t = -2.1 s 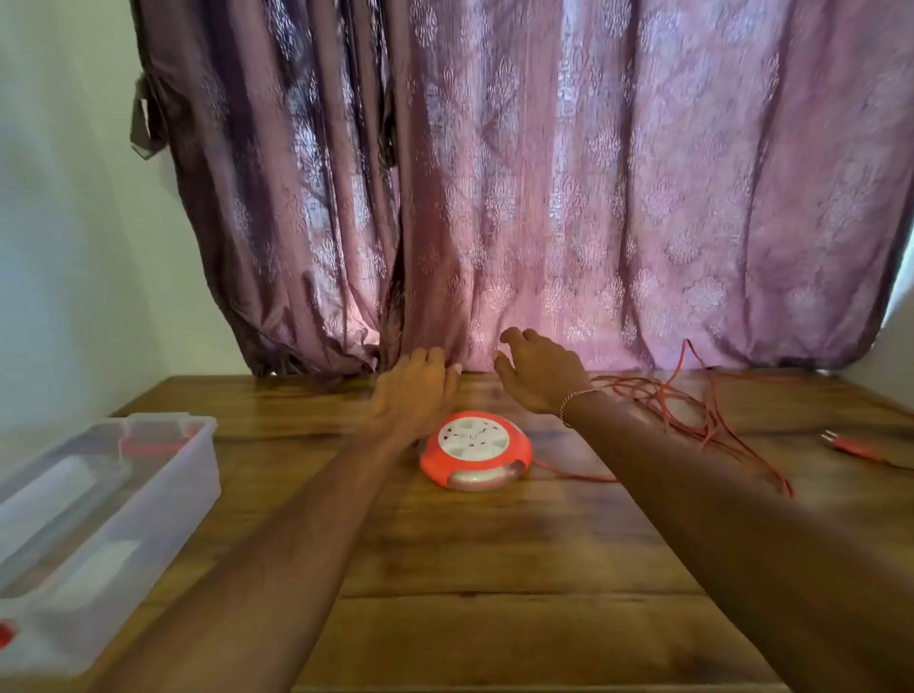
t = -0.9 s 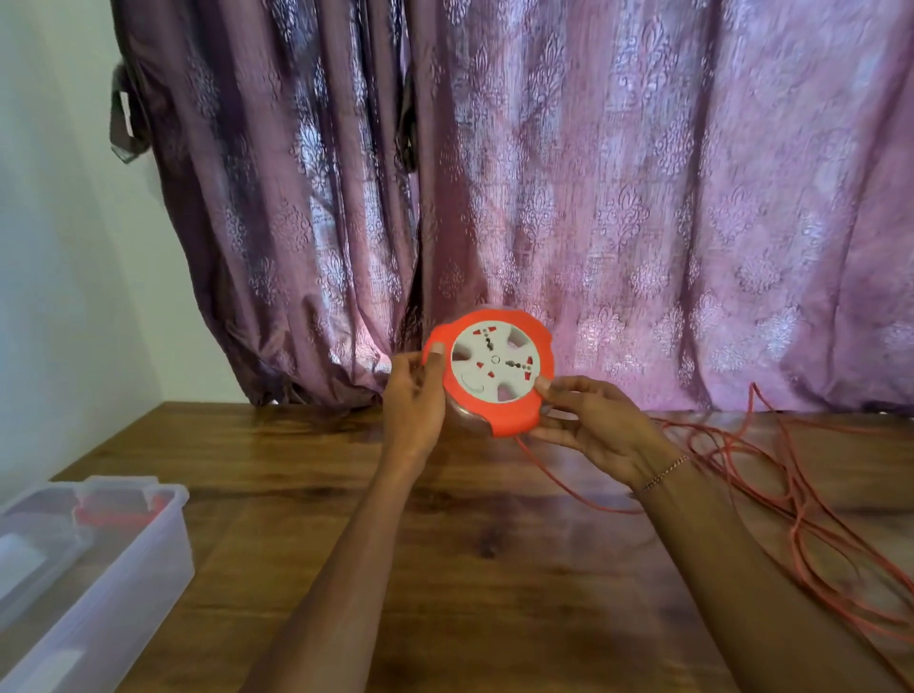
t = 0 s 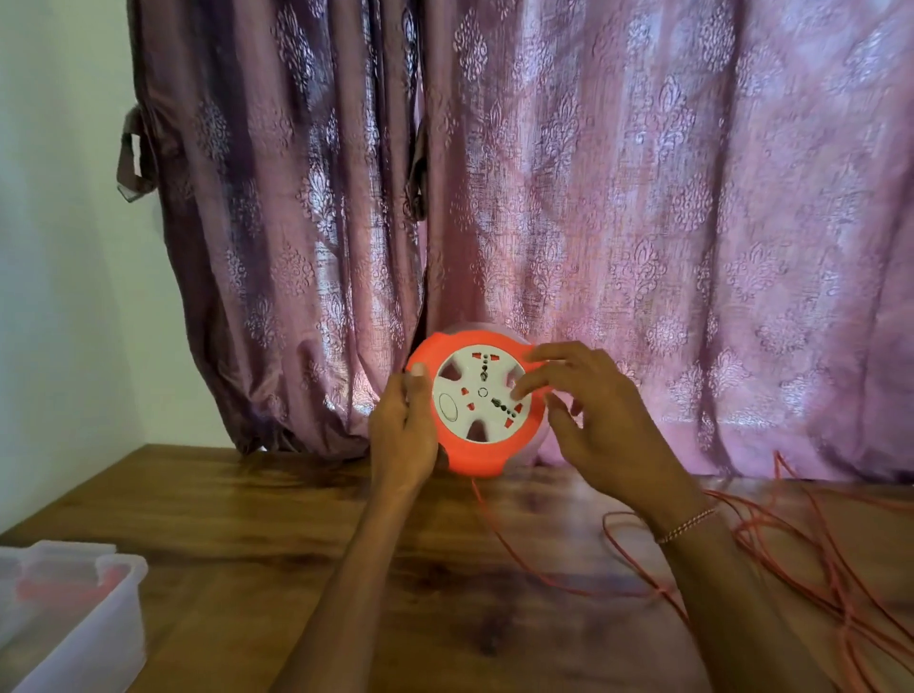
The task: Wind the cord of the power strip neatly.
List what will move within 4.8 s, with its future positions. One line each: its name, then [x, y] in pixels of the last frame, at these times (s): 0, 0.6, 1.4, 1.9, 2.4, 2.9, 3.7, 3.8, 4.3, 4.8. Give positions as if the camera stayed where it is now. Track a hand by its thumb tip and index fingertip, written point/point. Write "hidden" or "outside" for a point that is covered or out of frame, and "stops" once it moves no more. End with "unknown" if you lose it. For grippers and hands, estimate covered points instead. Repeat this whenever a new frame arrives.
orange and white round power strip reel with cord: [478, 399] [497, 433] [502, 429] [504, 430] [504, 427] [501, 428] [495, 424] [492, 423] [494, 421] [502, 422]
left hand: [413, 363]/[430, 396] [449, 377]/[446, 415] [448, 377]/[454, 408] [451, 376]/[462, 401] [447, 373]/[454, 406] stops
right hand: [551, 399]/[518, 393] [522, 466]/[473, 452] [494, 415]/[501, 377] [530, 457]/[467, 434] [484, 428]/[501, 378] [526, 461]/[468, 442] [527, 435]/[500, 426] [541, 450]/[485, 443] [513, 452]/[472, 400] [504, 409]/[507, 375]

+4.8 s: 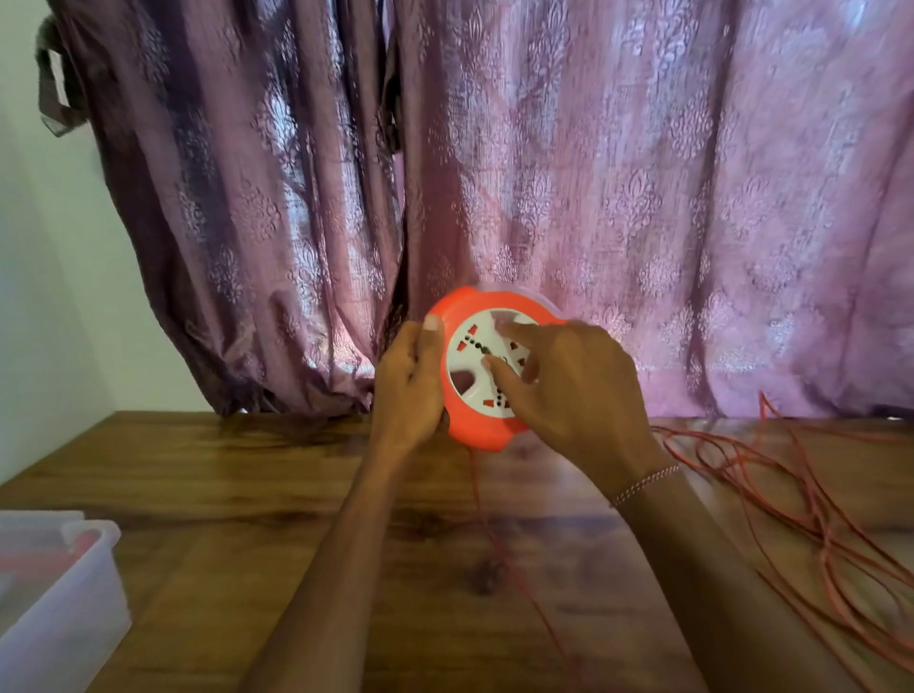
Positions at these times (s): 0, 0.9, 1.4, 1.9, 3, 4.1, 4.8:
right hand: [495, 356]/[497, 321] [479, 367]/[505, 312] [527, 398]/[461, 375] [490, 393]/[473, 327] [512, 401]/[467, 345] [514, 398]/[468, 346] [532, 400]/[473, 370]

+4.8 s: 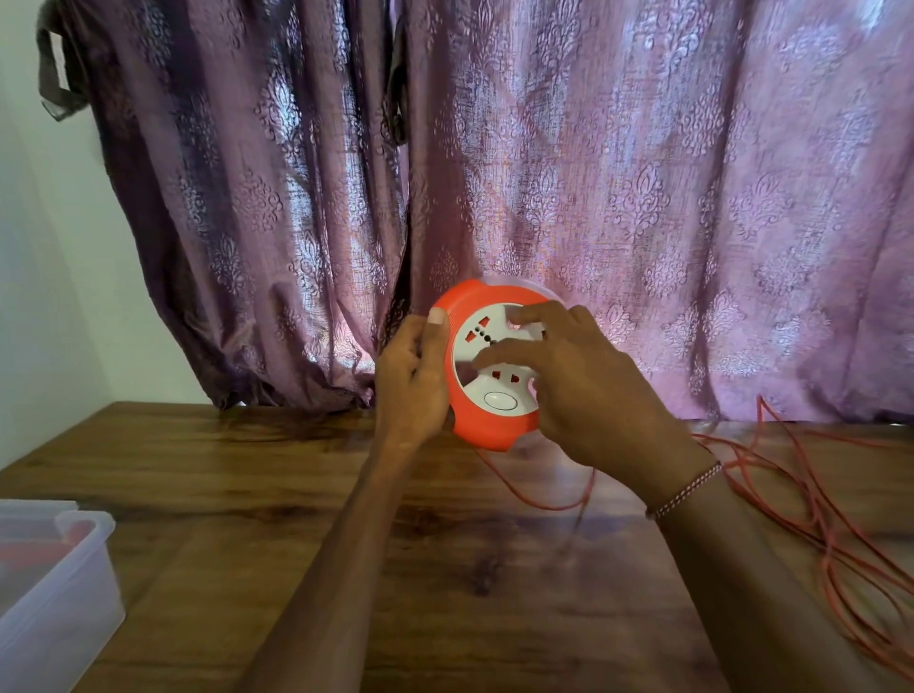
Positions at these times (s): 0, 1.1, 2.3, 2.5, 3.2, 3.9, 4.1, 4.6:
right hand: [534, 391]/[474, 360] [533, 396]/[465, 369] [522, 397]/[468, 376] [502, 390]/[474, 327] [532, 396]/[463, 376] [492, 359]/[500, 315] [525, 385]/[472, 367] [490, 385]/[484, 316]

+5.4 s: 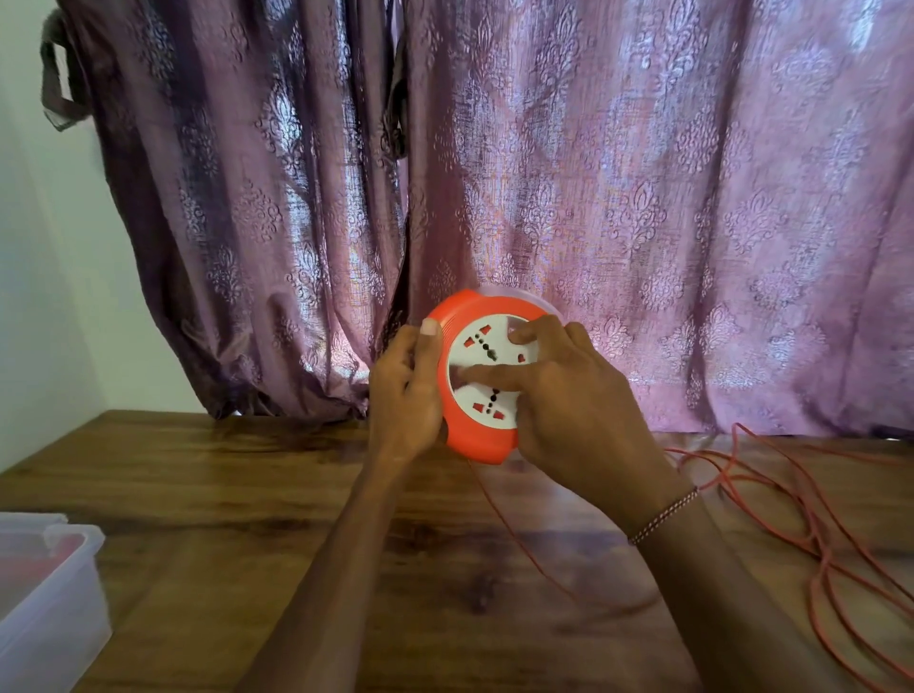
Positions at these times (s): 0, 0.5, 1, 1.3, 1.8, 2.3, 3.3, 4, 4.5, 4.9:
right hand: [509, 400]/[459, 366] [497, 376]/[493, 343] [523, 407]/[463, 389] [489, 404]/[478, 333] [529, 407]/[466, 390] [494, 406]/[471, 338] [512, 411]/[462, 382] [528, 416]/[460, 397] [478, 386]/[497, 324] [526, 406]/[464, 394]

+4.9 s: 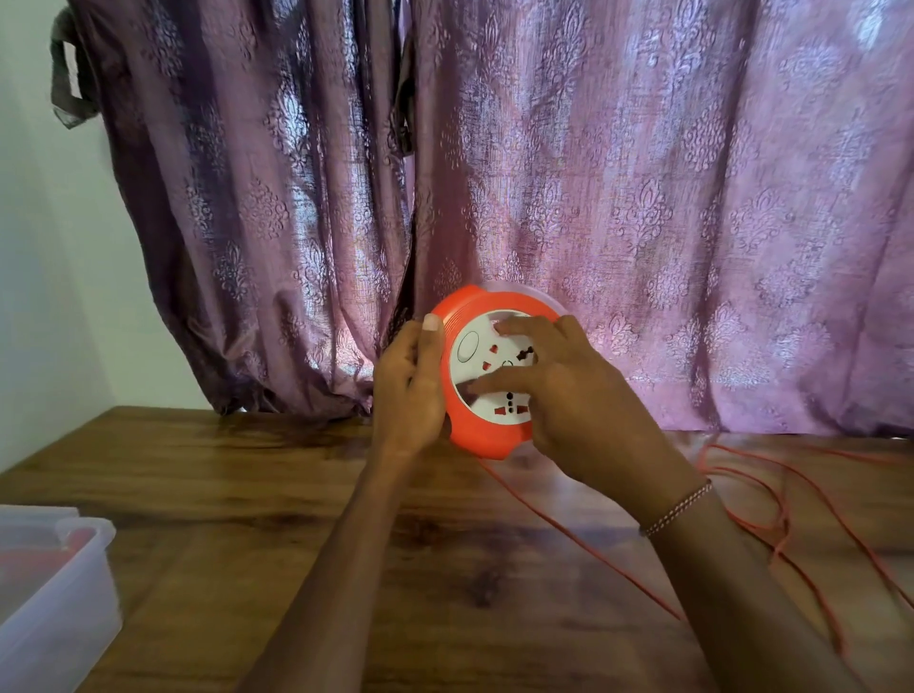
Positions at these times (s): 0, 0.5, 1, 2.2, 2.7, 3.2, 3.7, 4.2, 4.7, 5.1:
left hand: [433, 313]/[457, 349] [439, 316]/[454, 354] [433, 317]/[446, 353] [435, 319]/[449, 359] [432, 316]/[441, 359] [434, 314]/[445, 356] [438, 315]/[442, 361] [436, 316]/[453, 354] [438, 314]/[453, 355] [438, 316]/[443, 361]
right hand: [533, 401]/[472, 390] [485, 387]/[502, 322] [526, 406]/[467, 382] [522, 398]/[469, 370] [486, 371]/[502, 324] [524, 413]/[466, 386] [482, 384]/[505, 319] [529, 404]/[467, 383] [480, 377]/[510, 321] [525, 390]/[479, 379]

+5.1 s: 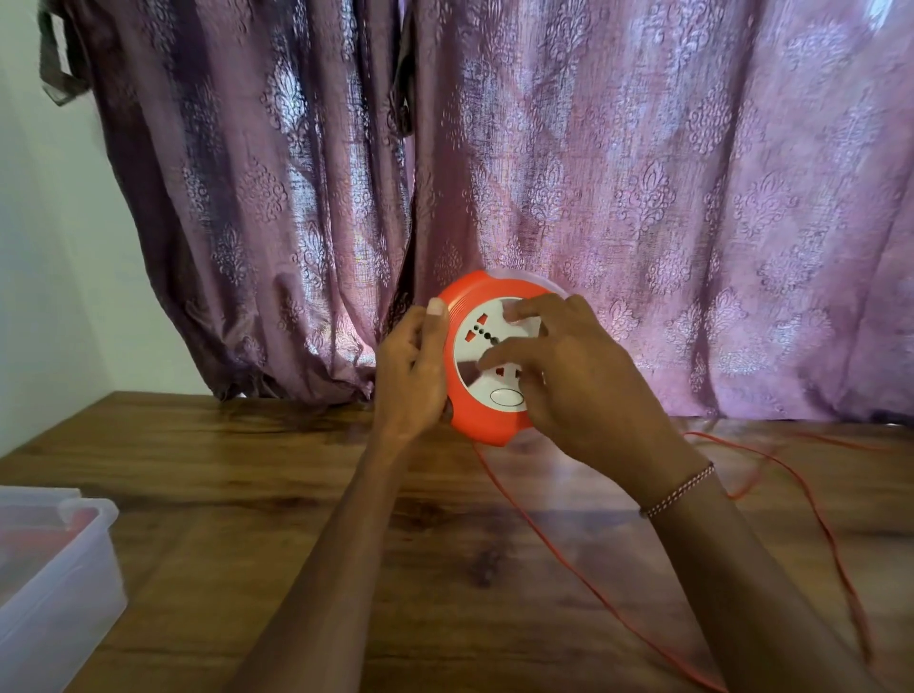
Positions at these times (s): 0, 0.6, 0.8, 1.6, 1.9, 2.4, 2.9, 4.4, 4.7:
right hand: [525, 372]/[480, 361] [481, 368]/[505, 301] [485, 358]/[508, 309] [482, 376]/[495, 302] [490, 362]/[497, 314] [519, 401]/[475, 381] [497, 381]/[476, 317] [519, 360]/[494, 343] [532, 384]/[472, 372]

